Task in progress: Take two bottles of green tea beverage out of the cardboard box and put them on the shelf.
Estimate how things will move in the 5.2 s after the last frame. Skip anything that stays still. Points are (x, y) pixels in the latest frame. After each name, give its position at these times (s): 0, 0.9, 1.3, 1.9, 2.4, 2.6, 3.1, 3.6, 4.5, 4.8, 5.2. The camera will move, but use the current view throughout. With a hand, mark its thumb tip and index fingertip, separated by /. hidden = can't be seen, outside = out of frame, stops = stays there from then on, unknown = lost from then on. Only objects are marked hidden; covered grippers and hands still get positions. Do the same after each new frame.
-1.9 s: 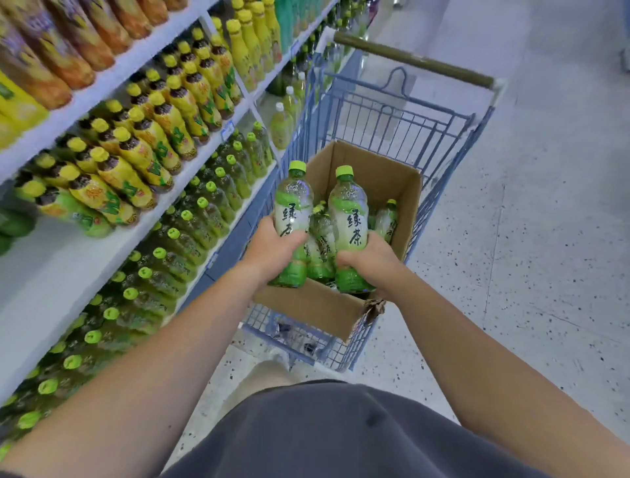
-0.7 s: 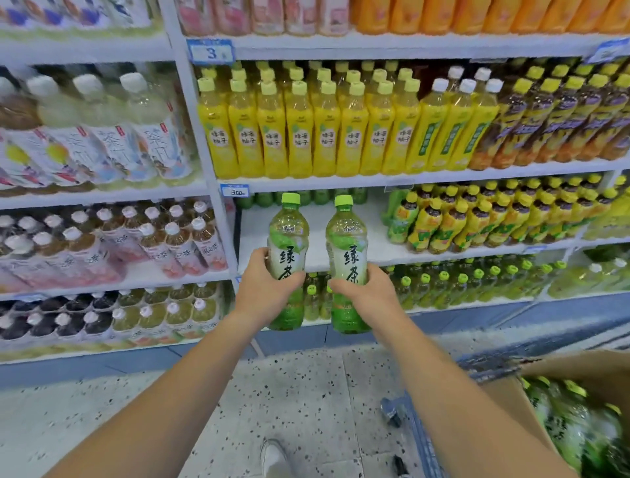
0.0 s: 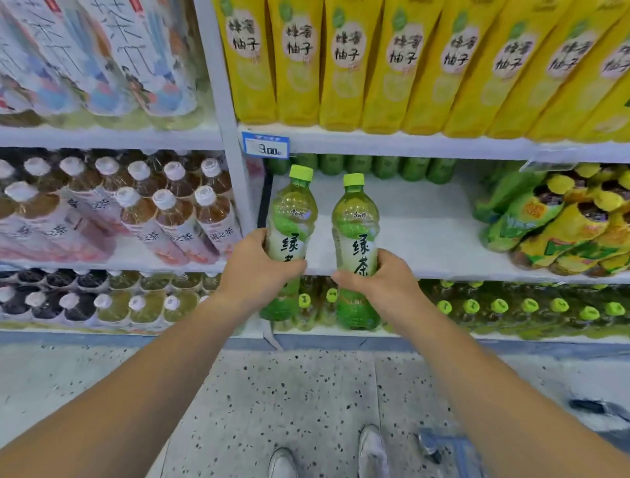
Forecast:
green tea bottle: (288, 241) (297, 193) (294, 191) (283, 170) (276, 153) (276, 153) (280, 151) (280, 152) (281, 170) stops
green tea bottle: (356, 250) (357, 192) (348, 184) (347, 176) (322, 142) (318, 141) (315, 141) (315, 141) (316, 162) stops
left hand: (304, 262)/(289, 245) (311, 212)/(295, 195) (308, 215)/(294, 193) (297, 211)/(281, 197) (287, 191)/(270, 175) (288, 190)/(270, 184) (289, 187)/(271, 176) (291, 187)/(274, 180) (294, 219)/(280, 211) (287, 252)/(280, 246) (265, 304)/(267, 297)
right hand: (330, 274)/(346, 261) (330, 229)/(347, 208) (323, 228)/(339, 204) (326, 226)/(338, 205) (311, 191)/(321, 175) (307, 188)/(318, 171) (308, 192)/(315, 173) (305, 191)/(312, 175) (330, 210)/(332, 209) (331, 238)/(337, 236) (353, 294)/(360, 288)

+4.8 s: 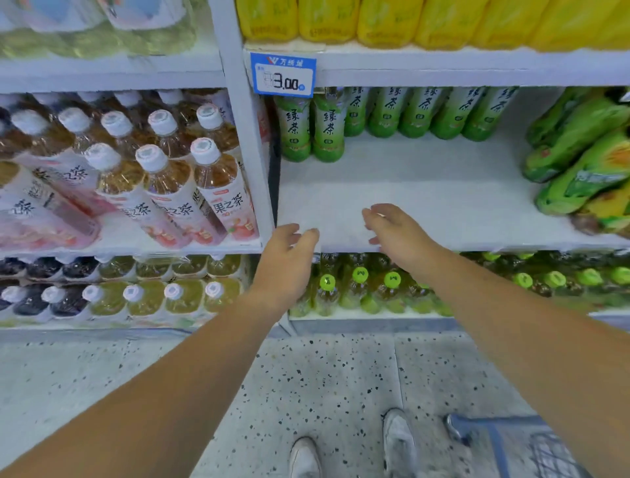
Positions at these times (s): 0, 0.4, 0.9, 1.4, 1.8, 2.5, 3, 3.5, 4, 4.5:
left hand: (311, 225)/(299, 219) (294, 293)/(292, 283) (482, 393)/(453, 361) outside unknown
right hand: (363, 206)/(367, 206) (413, 274)/(412, 267) outside outside unknown

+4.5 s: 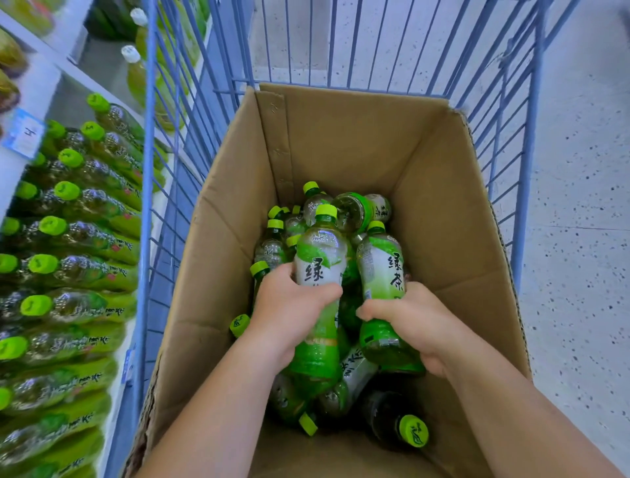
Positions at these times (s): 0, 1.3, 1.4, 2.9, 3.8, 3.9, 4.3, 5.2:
green tea bottle: (319, 294) hidden hidden outside outside outside outside outside
green tea bottle: (382, 291) outside outside outside outside outside outside outside
right hand: (357, 314)/(365, 305) outside unknown

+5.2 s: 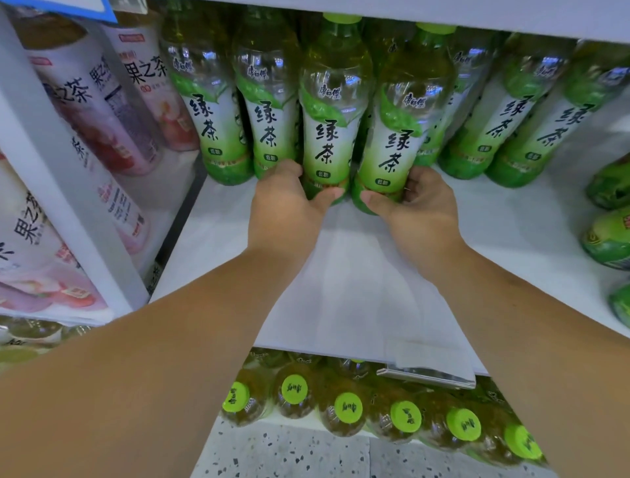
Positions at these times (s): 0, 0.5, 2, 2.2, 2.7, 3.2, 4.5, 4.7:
green tea bottle: (332, 113) (331, 110) (330, 147) stops
green tea bottle: (402, 123) (400, 116) (382, 150) stops
left hand: (338, 185)/(302, 174) (339, 179)/(301, 168) (319, 253)/(315, 249) (345, 404)/(349, 351) unknown
right hand: (363, 195)/(388, 173) (362, 183)/(375, 170) (426, 314)/(424, 303) outside/(507, 427) unknown

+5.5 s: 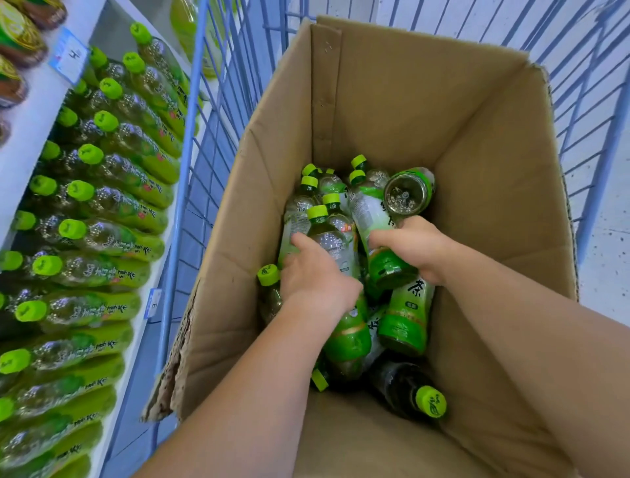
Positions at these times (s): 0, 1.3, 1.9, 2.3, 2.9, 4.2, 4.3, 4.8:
green tea bottle: (335, 286) (328, 271) hidden hidden hidden outside outside outside
green tea bottle: (379, 223) (428, 258) outside hidden hidden outside stops
left hand: (353, 289)/(300, 247) (374, 268)/(338, 247) outside/(247, 464) unknown
right hand: (364, 245)/(378, 246) (401, 302)/(422, 262) outside/(548, 419) unknown

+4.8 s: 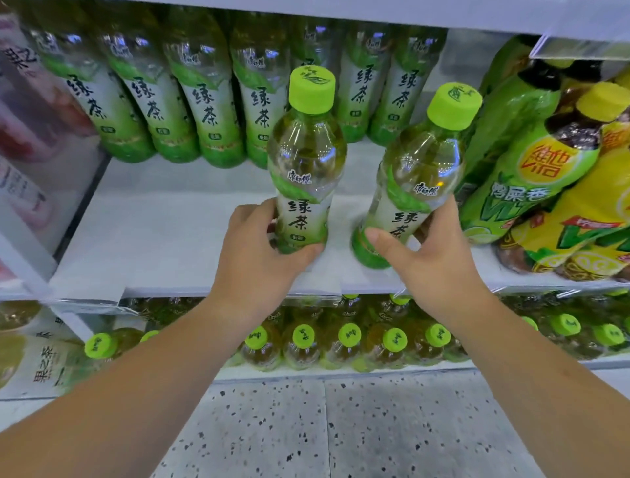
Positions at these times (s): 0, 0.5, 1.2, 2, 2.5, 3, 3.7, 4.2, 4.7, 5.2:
green tea bottle: (306, 163) (310, 121) (323, 96) (318, 97) (317, 100) (310, 111) (310, 111) (310, 111) hidden hidden
green tea bottle: (413, 179) (399, 137) (381, 105) (371, 101) (368, 105) (361, 118) (361, 118) (361, 118) hidden hidden
left hand: (322, 245)/(299, 210) (322, 200)/(296, 173) (330, 160)/(299, 156) (325, 153)/(292, 156) (315, 150)/(299, 160) (290, 172)/(278, 178) outside/(309, 362) unknown
right hand: (368, 235)/(401, 193) (363, 211)/(383, 185) (357, 166)/(375, 142) (345, 155)/(362, 142) (353, 153)/(366, 152) (365, 196)/(373, 198) outside unknown

